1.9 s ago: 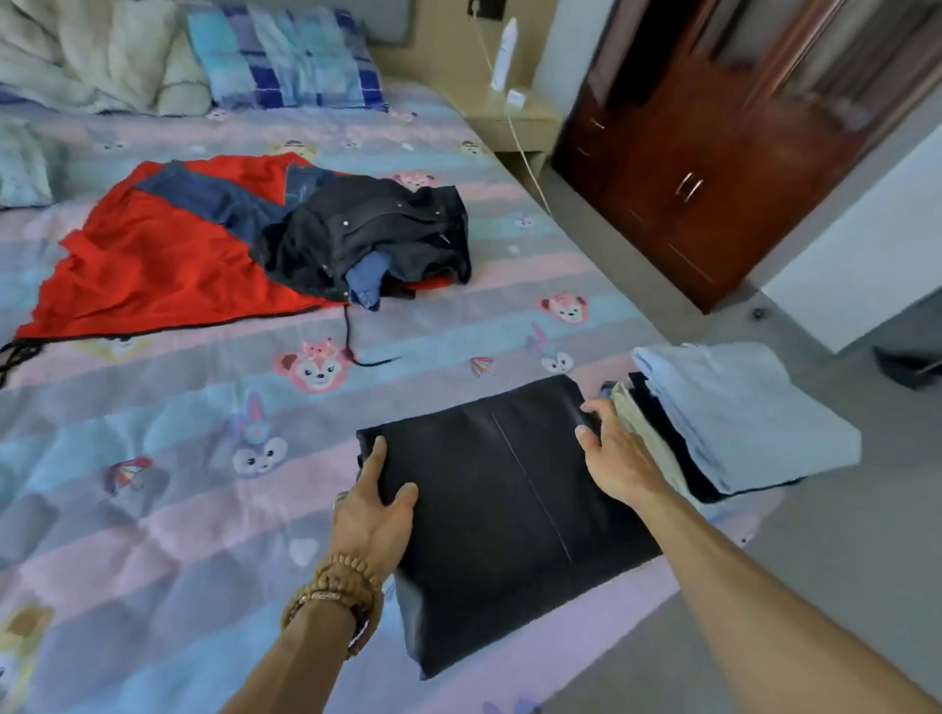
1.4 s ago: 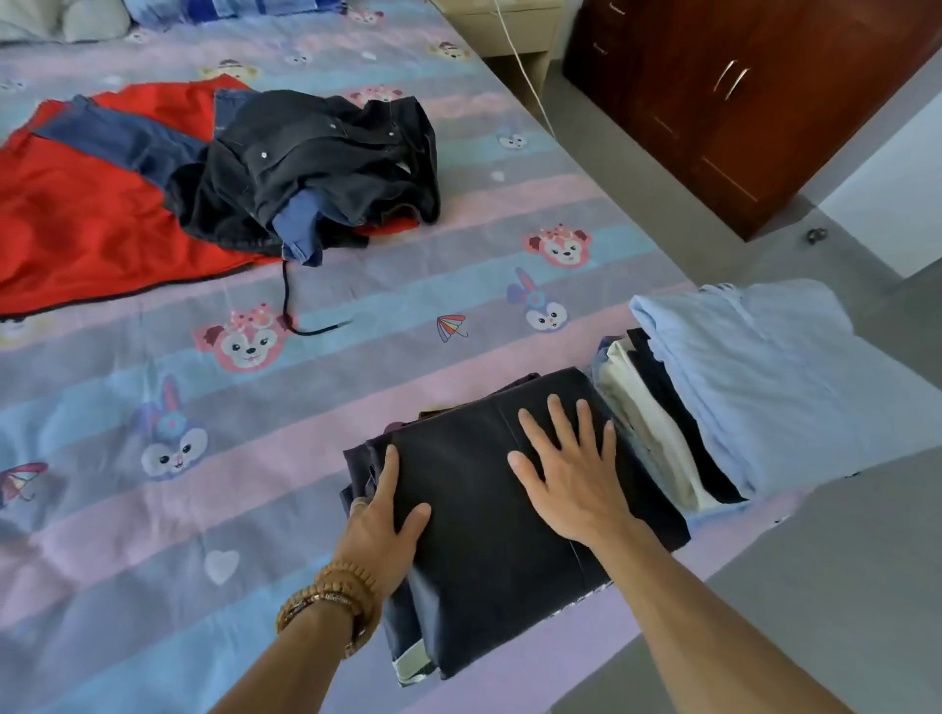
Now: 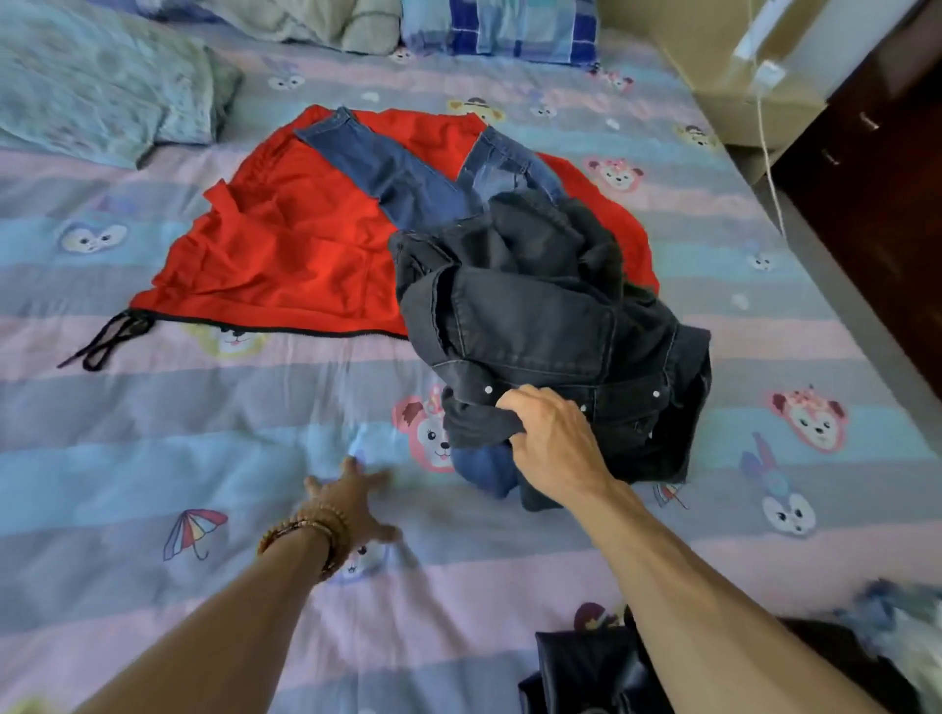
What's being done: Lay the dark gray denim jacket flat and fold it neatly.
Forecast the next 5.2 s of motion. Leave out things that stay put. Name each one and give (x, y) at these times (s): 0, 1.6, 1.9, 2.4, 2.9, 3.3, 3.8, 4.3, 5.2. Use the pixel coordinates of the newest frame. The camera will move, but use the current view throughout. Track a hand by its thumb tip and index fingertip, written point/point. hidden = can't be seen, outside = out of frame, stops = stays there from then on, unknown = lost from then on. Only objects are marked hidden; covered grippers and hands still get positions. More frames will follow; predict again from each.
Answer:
dark gray denim jacket: (545, 336) hidden hidden hidden hidden hidden hidden hidden outside

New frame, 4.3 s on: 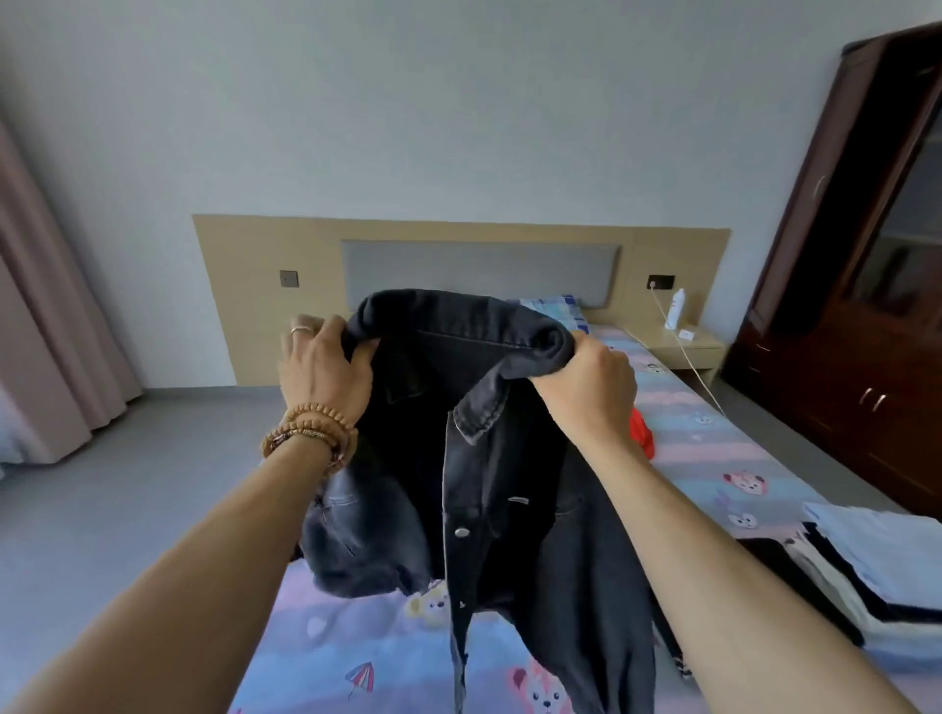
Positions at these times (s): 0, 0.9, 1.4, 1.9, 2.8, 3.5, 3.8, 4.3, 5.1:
dark gray denim jacket: (478, 493) (415, 553) (425, 579) (372, 526) (399, 560) (473, 527) (479, 505) (450, 532) (442, 536)
left hand: (369, 333)/(351, 346) (377, 535)/(365, 526) (411, 612)/(371, 604) (231, 504)/(237, 496) (372, 543)/(370, 541) (516, 478)/(539, 495) (547, 480)/(545, 489) (499, 509)/(498, 509) (421, 491)/(416, 470)
right hand: (525, 353)/(552, 360) (422, 516)/(433, 510) (392, 559)/(401, 549) (328, 491)/(327, 491) (418, 524)/(416, 521) (526, 502)/(524, 505) (621, 474)/(622, 470) (523, 488)/(527, 492) (440, 482)/(438, 478)

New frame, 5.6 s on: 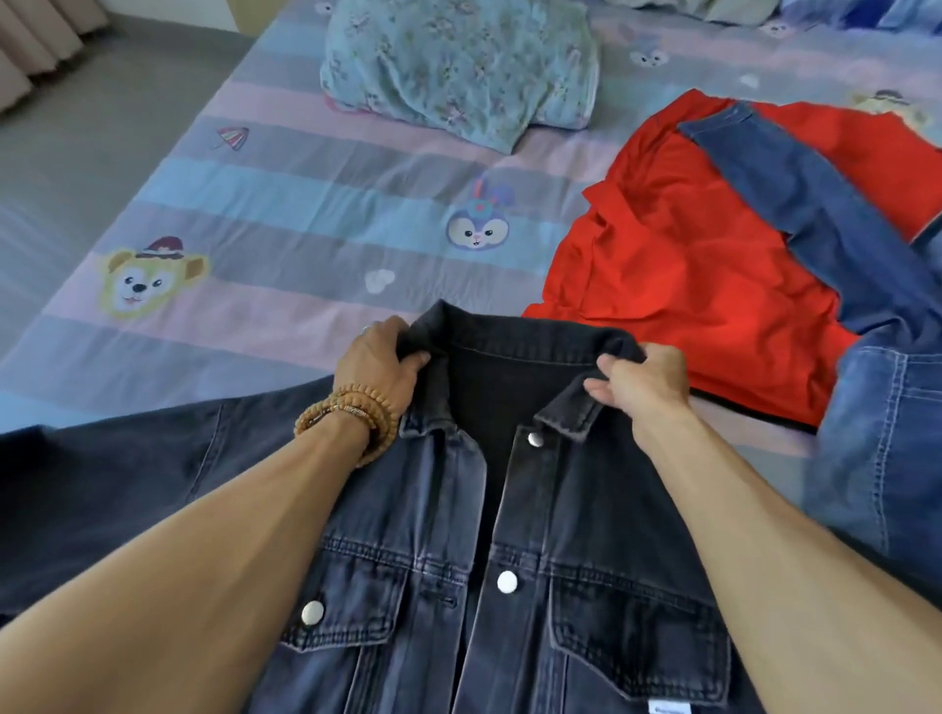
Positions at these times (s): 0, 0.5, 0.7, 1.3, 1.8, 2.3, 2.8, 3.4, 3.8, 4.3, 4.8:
dark gray denim jacket: (478, 604) (465, 701) outside outside outside outside outside outside outside outside outside
left hand: (422, 352)/(406, 343) (438, 461)/(399, 395) outside/(429, 692) outside outside outside outside outside outside/(144, 633) (199, 690)/(181, 594) (218, 671)/(172, 596)
right hand: (605, 363)/(603, 359) (550, 464)/(617, 396) outside/(608, 671) outside outside outside outside/(55, 644) outside outside outside/(463, 641) outside/(487, 685)

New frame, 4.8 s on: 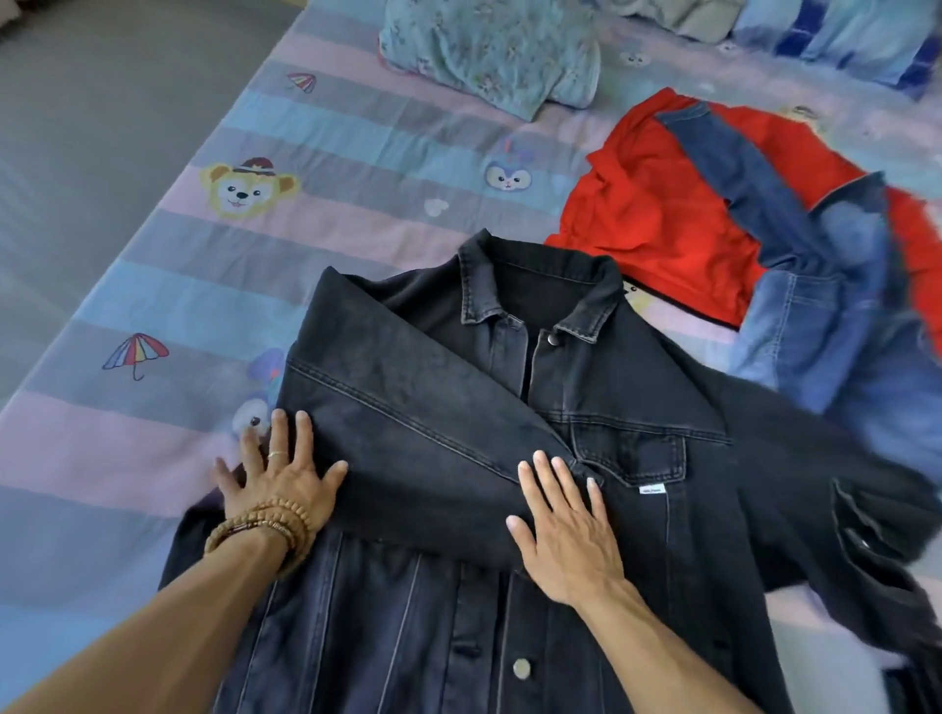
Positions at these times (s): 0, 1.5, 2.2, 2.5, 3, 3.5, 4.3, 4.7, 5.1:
dark gray denim jacket: (508, 523) (485, 523) (474, 465) (490, 454) (475, 458) (447, 487) (447, 487) (438, 490) (471, 491)
left hand: (343, 455)/(299, 412) (408, 501)/(399, 484) (590, 338)/(561, 311) (571, 299)/(549, 304) (626, 379)/(607, 363) (580, 439)/(551, 395) (327, 541)/(267, 519) (212, 632)/(135, 677) (243, 690)/(214, 623)
right hand: (511, 510)/(522, 474) (617, 514)/(606, 471) (695, 333)/(669, 324) (688, 324)/(684, 356) (682, 336)/(684, 346) (633, 409)/(642, 374) (494, 451)/(472, 404) (293, 421)/(217, 418) (368, 407)/(332, 409)

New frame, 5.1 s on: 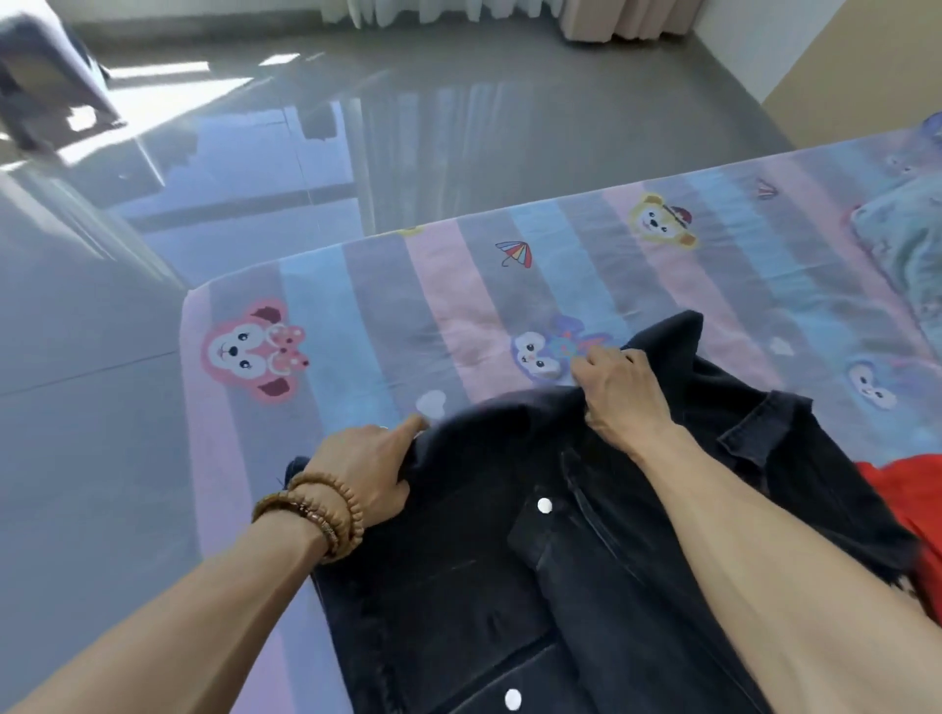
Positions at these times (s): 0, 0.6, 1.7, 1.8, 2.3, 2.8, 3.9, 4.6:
dark gray denim jacket: (589, 552) (617, 614) (609, 621) (596, 639) (596, 639) (574, 635) (602, 645) (591, 601)
left hand: (404, 467)/(427, 419) (520, 644)/(486, 592) (496, 641)/(507, 486) (432, 685)/(460, 524) outside/(495, 700) outside outside/(495, 704) (660, 704)/(657, 618)
right hand: (610, 415)/(591, 391) (662, 526)/(639, 478) (561, 520)/(600, 474) (533, 537)/(579, 494) outside/(653, 706) outside outside (690, 622)/(712, 561)

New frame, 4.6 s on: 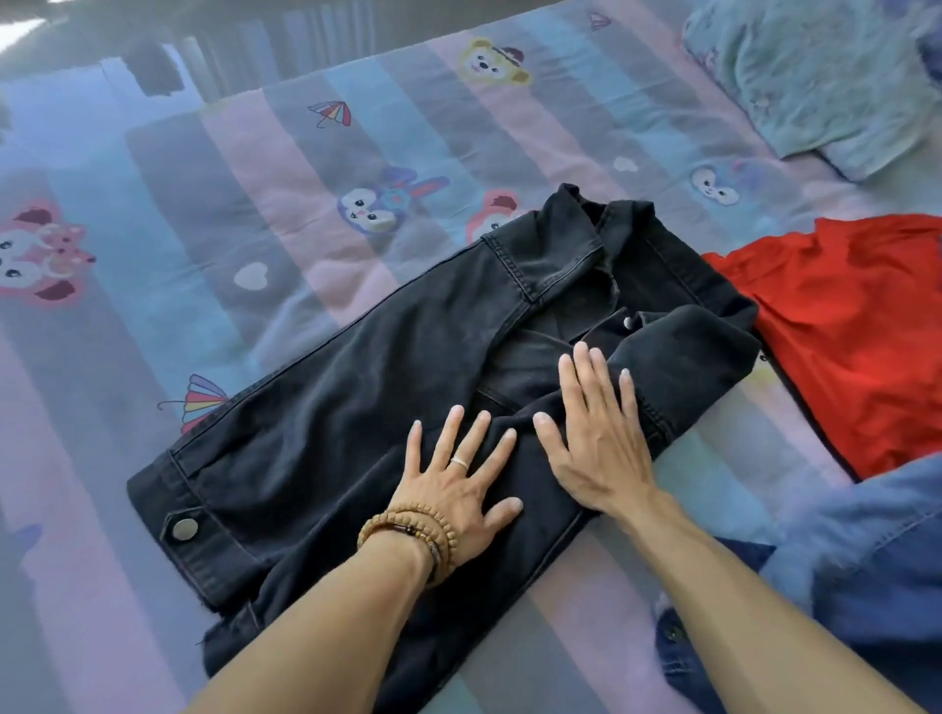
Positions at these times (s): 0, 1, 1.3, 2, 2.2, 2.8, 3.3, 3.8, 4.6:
dark gray denim jacket: (449, 427) (420, 443) (422, 440) (500, 391) (506, 392) (467, 496) (466, 578) (481, 564) (518, 432)
left hand: (524, 496)/(515, 424) (273, 607)/(346, 548) (228, 587)/(313, 549) (367, 433)/(393, 379) (377, 416)/(387, 374) (343, 500)/(346, 497) (456, 550)/(594, 590) (437, 562)/(550, 556) (455, 332)/(458, 320)
right hand: (543, 416)/(562, 360) (284, 672)/(364, 619) outside/(317, 633) (479, 534)/(485, 495) (347, 549)/(383, 495) outside/(412, 660) outside outside (594, 386)/(604, 346)

